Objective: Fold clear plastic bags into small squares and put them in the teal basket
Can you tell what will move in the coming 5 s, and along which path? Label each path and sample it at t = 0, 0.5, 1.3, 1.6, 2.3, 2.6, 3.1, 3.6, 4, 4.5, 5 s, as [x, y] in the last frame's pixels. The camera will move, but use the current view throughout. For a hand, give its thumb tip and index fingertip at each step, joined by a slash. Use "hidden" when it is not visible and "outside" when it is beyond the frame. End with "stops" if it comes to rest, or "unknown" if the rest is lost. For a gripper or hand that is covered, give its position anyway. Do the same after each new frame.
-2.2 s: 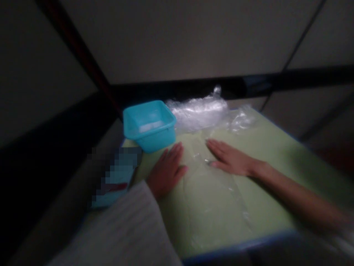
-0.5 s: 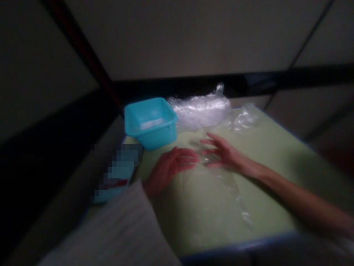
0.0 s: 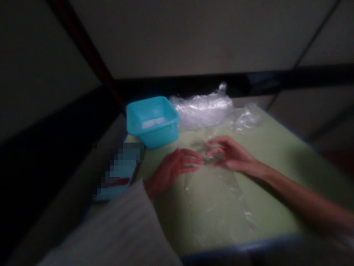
clear plastic bag: [216, 186] [214, 185] [210, 161] [208, 156] [207, 156] [208, 154] [208, 155] [205, 159] stops
left hand: [185, 148]/[199, 159] [191, 155]/[202, 166] [203, 182]/[210, 174] [199, 165]/[205, 171] [193, 162]/[200, 164] [193, 159]/[201, 160] [188, 161]/[178, 143] [203, 185]/[205, 159] [207, 198]/[209, 165] [204, 194]/[208, 164] [196, 179]/[199, 165]
right hand: [229, 168]/[212, 148] [239, 234]/[240, 233] [232, 168]/[229, 171] [250, 133]/[218, 148] [221, 151]/[221, 154] [224, 151]/[222, 144] [227, 158]/[223, 142] [211, 174]/[204, 147] [213, 183]/[203, 151] [217, 183]/[205, 151] [227, 173]/[228, 175]

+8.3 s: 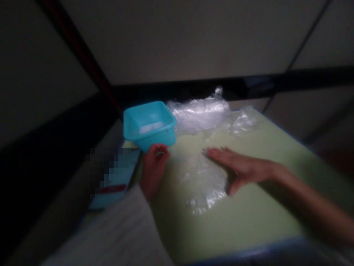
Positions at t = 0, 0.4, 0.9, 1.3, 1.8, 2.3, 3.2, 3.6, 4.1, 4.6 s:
clear plastic bag: [204, 182] [205, 174] [206, 174] [205, 174] [204, 175] [205, 174] [205, 174] [204, 170] [205, 171] [201, 164]
left hand: [169, 154]/[167, 150] [172, 155]/[170, 150] [202, 192]/[205, 166] [191, 175]/[196, 161] [185, 163]/[187, 163] [180, 160]/[180, 162] [183, 162]/[184, 164] [183, 162]/[184, 166] [184, 163]/[185, 167] [181, 162]/[182, 165]
right hand: [226, 193]/[206, 154] [226, 185]/[211, 149] [209, 186]/[203, 153] [214, 181]/[204, 152] [218, 166]/[209, 169] [216, 164]/[211, 165] [232, 183]/[236, 188] [237, 179]/[234, 183] [229, 172]/[224, 176] [223, 163]/[223, 166]

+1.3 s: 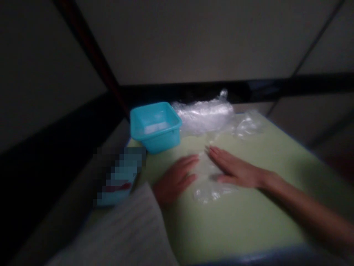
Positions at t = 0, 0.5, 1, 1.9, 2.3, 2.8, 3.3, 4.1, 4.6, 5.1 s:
clear plastic bag: [209, 176] [208, 176] [209, 175] [209, 176] [208, 172] [210, 173] [206, 166] [202, 159] stops
left hand: [196, 176]/[201, 162] [189, 164]/[191, 164] [185, 161]/[185, 163] [188, 162]/[188, 165] [187, 163]/[188, 167] [188, 164]/[189, 168] [186, 163]/[187, 165] [185, 164]/[183, 157] [186, 165]/[184, 157] [183, 160]/[180, 154]
right hand: [218, 183]/[209, 154] [223, 168]/[214, 171] [221, 166]/[215, 166] [236, 185]/[240, 191] [242, 182]/[239, 185] [233, 175]/[228, 178] [227, 165]/[228, 168] [220, 152]/[220, 143] [218, 150]/[216, 145] [216, 152]/[212, 150]

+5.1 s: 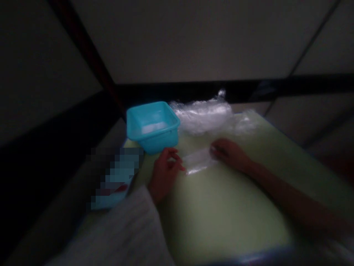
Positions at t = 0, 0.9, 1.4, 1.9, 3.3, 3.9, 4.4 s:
clear plastic bag: [199, 160] [204, 161] stops
left hand: [181, 160]/[178, 154] [210, 208]/[216, 178] [210, 214]/[215, 180] [210, 214]/[216, 179] [209, 213]/[214, 179] [207, 208]/[212, 176] [191, 170]/[193, 154]
right hand: [214, 152]/[211, 150] [224, 171]/[227, 175] [224, 172]/[228, 172] [225, 169]/[229, 171] [223, 170]/[229, 172] [219, 171]/[228, 170] [220, 169]/[230, 171]

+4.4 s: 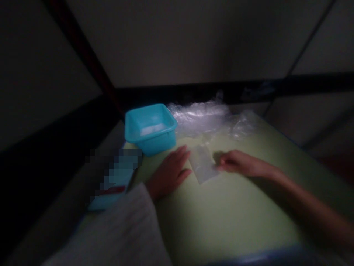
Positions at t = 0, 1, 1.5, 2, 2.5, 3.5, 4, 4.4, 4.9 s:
left hand: [189, 171]/[191, 154] [200, 187]/[202, 186] [199, 187]/[203, 187] [196, 188]/[200, 175] [196, 183]/[201, 182] [195, 170]/[193, 163] [193, 166]/[192, 151] [193, 165]/[193, 151] [197, 167]/[199, 156]
right hand: [217, 170]/[227, 172] [218, 177]/[224, 181] [218, 175]/[224, 181] [216, 179]/[211, 176] [212, 182]/[206, 179] [208, 162]/[210, 160] [214, 154]/[210, 147] [199, 176]/[199, 158] [200, 176]/[201, 156]

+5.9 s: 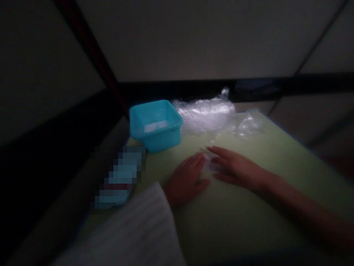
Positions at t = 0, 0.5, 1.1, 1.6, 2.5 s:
left hand: [209, 182]/[208, 160] [205, 177]/[208, 161] [202, 162]/[199, 171] [199, 160]/[200, 168] [162, 139]/[163, 138]

